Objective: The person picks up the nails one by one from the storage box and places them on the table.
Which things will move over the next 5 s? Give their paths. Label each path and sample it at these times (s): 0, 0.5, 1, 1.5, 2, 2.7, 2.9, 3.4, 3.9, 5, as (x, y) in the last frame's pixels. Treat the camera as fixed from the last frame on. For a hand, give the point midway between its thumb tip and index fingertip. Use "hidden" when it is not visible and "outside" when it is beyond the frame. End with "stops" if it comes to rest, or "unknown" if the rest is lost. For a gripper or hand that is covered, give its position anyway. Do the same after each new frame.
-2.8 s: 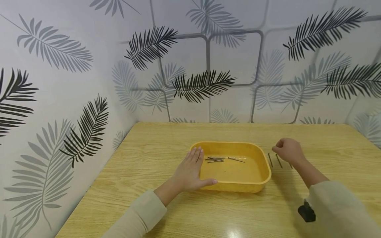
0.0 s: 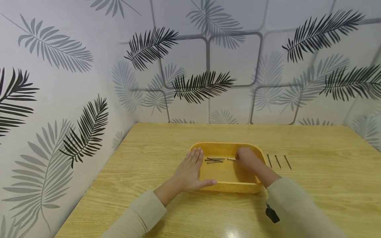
dark metal nail: (233, 159) (233, 163) (234, 163) (236, 161) (238, 158) (241, 153) (242, 152) (248, 147) (253, 144) (269, 146)
right hand: (237, 156) (235, 160) (236, 160) (239, 160) (240, 158) (241, 154) (242, 153) (245, 147) (250, 145) (265, 149)

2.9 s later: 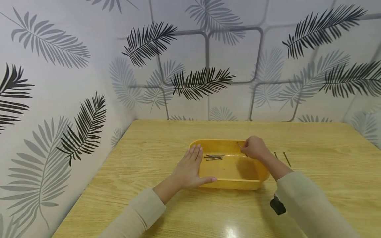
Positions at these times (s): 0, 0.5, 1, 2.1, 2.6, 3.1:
dark metal nail: (242, 149) (247, 144) (252, 142) (268, 143) (277, 147) (286, 148)
right hand: (241, 150) (244, 145) (249, 142) (265, 146) (273, 149) (281, 151)

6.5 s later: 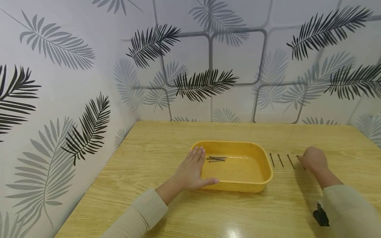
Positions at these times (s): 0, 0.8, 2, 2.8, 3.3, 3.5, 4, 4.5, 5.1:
right hand: (295, 158) (284, 149) (260, 143) (238, 148) (230, 150) (227, 152) (223, 153) (219, 154) (222, 155)

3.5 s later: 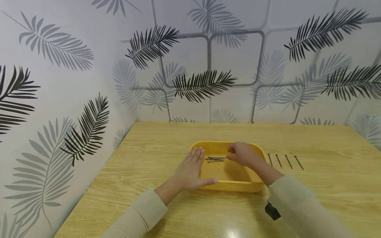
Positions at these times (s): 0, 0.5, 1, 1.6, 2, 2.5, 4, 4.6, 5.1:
dark metal nail: (217, 157) (217, 157) (217, 157) (215, 158) (215, 159) (216, 161) (229, 155) (236, 149) (246, 144)
right hand: (226, 152) (222, 153) (218, 154) (220, 156) (219, 157) (222, 158) (229, 152) (233, 148) (243, 143)

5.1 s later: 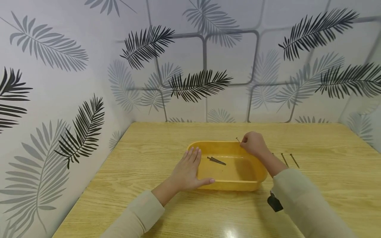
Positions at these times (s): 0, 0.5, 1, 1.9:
dark metal nail: (242, 143) (252, 143) (264, 144) (279, 146)
right hand: (239, 143) (248, 142) (260, 144) (273, 146)

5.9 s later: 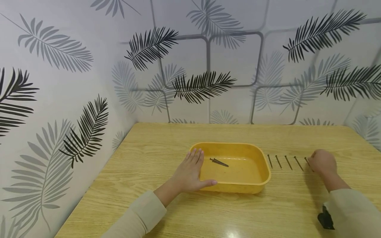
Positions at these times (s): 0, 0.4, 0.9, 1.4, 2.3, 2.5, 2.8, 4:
right hand: (303, 159) (298, 151) (290, 148) (277, 143) (259, 140) (256, 140) (248, 142) (229, 149)

